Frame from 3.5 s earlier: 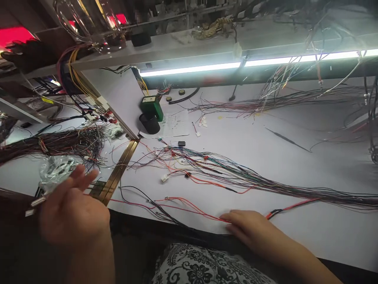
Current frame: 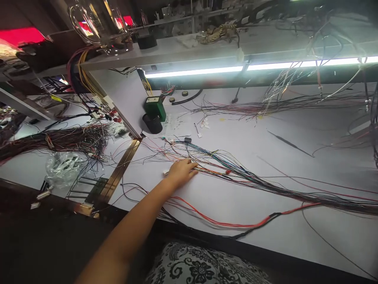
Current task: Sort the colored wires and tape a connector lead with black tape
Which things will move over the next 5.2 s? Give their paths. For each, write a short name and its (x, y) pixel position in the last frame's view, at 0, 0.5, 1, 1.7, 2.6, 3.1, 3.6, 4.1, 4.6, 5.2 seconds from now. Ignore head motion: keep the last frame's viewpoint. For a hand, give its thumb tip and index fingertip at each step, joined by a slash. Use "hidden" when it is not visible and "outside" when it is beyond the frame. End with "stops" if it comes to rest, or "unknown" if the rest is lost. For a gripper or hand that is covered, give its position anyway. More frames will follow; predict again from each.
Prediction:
bright red wire bundle: (221, 224) (221, 224) (221, 224) (222, 220) (217, 205) (217, 205) (217, 205) (217, 205) (220, 199) (223, 197)
long multicolored wire bundle: (251, 178) (254, 172) (252, 171) (252, 171) (231, 165) (228, 163) (227, 162) (246, 136) (250, 150) (250, 150)
dark red wire bundle: hidden hidden hidden (191, 199) (188, 190) (188, 190) (188, 190) (188, 190) (192, 193) (196, 181)
black wire bundle: (198, 231) (198, 231) (198, 231) (198, 231) (198, 231) (198, 231) (198, 231) (198, 231) (190, 224) (209, 208)
left hand: (197, 172)/(197, 164) (199, 147)/(200, 148) (203, 212)/(222, 206) (134, 177)/(135, 168) (206, 161)/(208, 147) (202, 177)/(206, 155) (188, 153)/(186, 147) (192, 140)/(194, 126) (185, 205)/(187, 187) (179, 181)/(175, 167)

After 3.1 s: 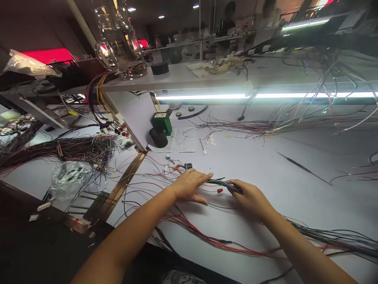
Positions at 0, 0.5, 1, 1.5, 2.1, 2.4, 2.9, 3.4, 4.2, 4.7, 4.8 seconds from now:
bright red wire bundle: (224, 246) (224, 246) (224, 246) (228, 232) (232, 230) (231, 228) (216, 219) (223, 216) (226, 213) (221, 211) (220, 211)
long multicolored wire bundle: (236, 188) (236, 186) (255, 158) (260, 174) stops
dark red wire bundle: (195, 228) (195, 228) (195, 228) (197, 221) (201, 204) (196, 201) (202, 205) (206, 190) (204, 189) (201, 193) (200, 194)
black wire bundle: (171, 249) (171, 249) (171, 249) (194, 259) (215, 242) (209, 240) (217, 261) stops
left hand: (208, 201)/(212, 175) (194, 172)/(191, 165) (198, 157)/(200, 143) (189, 232)/(191, 210) (183, 202)/(179, 186) (160, 204)/(155, 192) (198, 208)/(203, 201) (211, 205)/(212, 204) (214, 199)/(215, 202) (181, 177)/(184, 176) (183, 178)/(185, 177)
right hand: (232, 190)/(224, 184) (241, 194)/(233, 185) (260, 166)/(262, 157) (263, 253)/(257, 227) (274, 225)/(276, 206) (273, 222)/(274, 205) (221, 211)/(217, 212) (222, 208)/(222, 210) (225, 206)/(224, 210) (223, 208)/(221, 209) (223, 208)/(220, 210)

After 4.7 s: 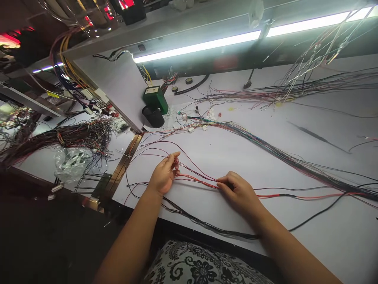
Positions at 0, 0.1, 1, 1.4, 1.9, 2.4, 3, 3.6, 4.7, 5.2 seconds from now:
bright red wire bundle: (216, 187) (215, 187) (218, 188) (221, 188) (223, 191) (243, 196) stops
dark red wire bundle: (198, 170) (197, 171) (202, 168) (204, 165) (204, 170) (190, 165) (178, 160) (180, 162) (181, 156) (179, 157)
left hand: (174, 155)/(179, 154) (177, 156)/(181, 155) (181, 163)/(185, 159) (178, 164)/(181, 161) (182, 162)/(183, 159) (212, 183)/(215, 172) (205, 181)/(207, 184) (213, 190)/(212, 190) unknown
right hand: (221, 183)/(218, 184) (220, 183)/(218, 185) (223, 180)/(220, 181) (226, 178)/(222, 176) (227, 182)/(222, 177) (222, 184)/(217, 176) (202, 183)/(197, 182) (214, 171)/(213, 169) (212, 169)/(212, 167) unknown

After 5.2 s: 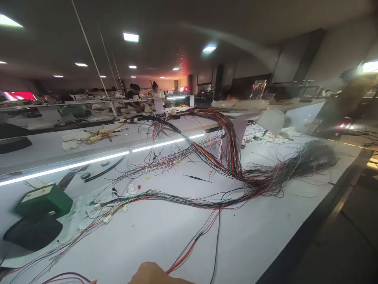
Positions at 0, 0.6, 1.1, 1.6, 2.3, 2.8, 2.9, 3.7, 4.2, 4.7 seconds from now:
dark red wire bundle: (84, 282) outside outside outside outside outside outside outside outside outside
short lead with white connector: hidden outside outside outside outside outside outside (118, 248) (154, 236) (151, 233)

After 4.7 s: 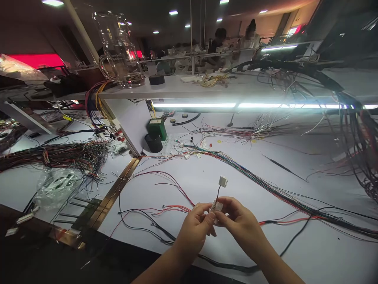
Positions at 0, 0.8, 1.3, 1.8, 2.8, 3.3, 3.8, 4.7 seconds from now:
bright red wire bundle: (261, 223) (261, 223) (261, 223) (261, 223) (226, 227) (238, 226) (226, 218) (216, 213)
dark red wire bundle: (183, 192) (184, 192) (186, 193) (184, 194) (192, 176) stops
short lead with white connector: (223, 182) (226, 185) (235, 188) (250, 199) (165, 173) stops
white connector housing: (217, 209) (219, 207) (215, 210) (223, 212) (178, 182) stops
left hand: (215, 213)/(218, 205) (216, 211)/(221, 206) (218, 220)/(218, 202) (210, 220)/(218, 211) (217, 221)/(217, 219) (215, 221)/(219, 224) (160, 204)/(160, 200) (270, 225)/(261, 232)
right hand: (216, 211)/(217, 203) (217, 209)/(215, 203) (216, 204)/(216, 205) (218, 214)/(216, 211) (240, 226)/(239, 232) (262, 232)/(256, 229) (271, 227)/(261, 220) (273, 229)/(265, 211)

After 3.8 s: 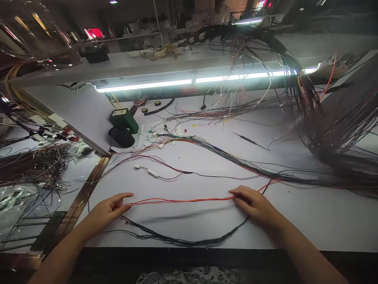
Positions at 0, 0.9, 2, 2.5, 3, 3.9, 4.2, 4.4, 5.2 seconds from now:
bright red wire bundle: (198, 200) (191, 197) (197, 202) (191, 201) (212, 204) (149, 205) (164, 211) (158, 217) (175, 227)
short lead with white connector: (138, 167) (138, 167) (138, 167) (138, 167) (138, 167) (138, 167) (138, 167) (137, 172) (162, 192)
left hand: (130, 203)/(133, 198) (235, 197)/(229, 204) (236, 204)/(232, 204) (233, 206)/(225, 204) (177, 194)/(175, 198) (130, 217)/(141, 196) (127, 180)/(129, 168) (134, 174)/(136, 169) (155, 198)/(153, 190)
right hand: (238, 198)/(229, 194) (239, 200)/(233, 185) (238, 203)/(234, 189) (237, 205)/(232, 191) (235, 205)/(230, 195) (153, 196)/(150, 197) (153, 186)/(152, 187) (146, 192)/(144, 191) (156, 186)/(158, 187)

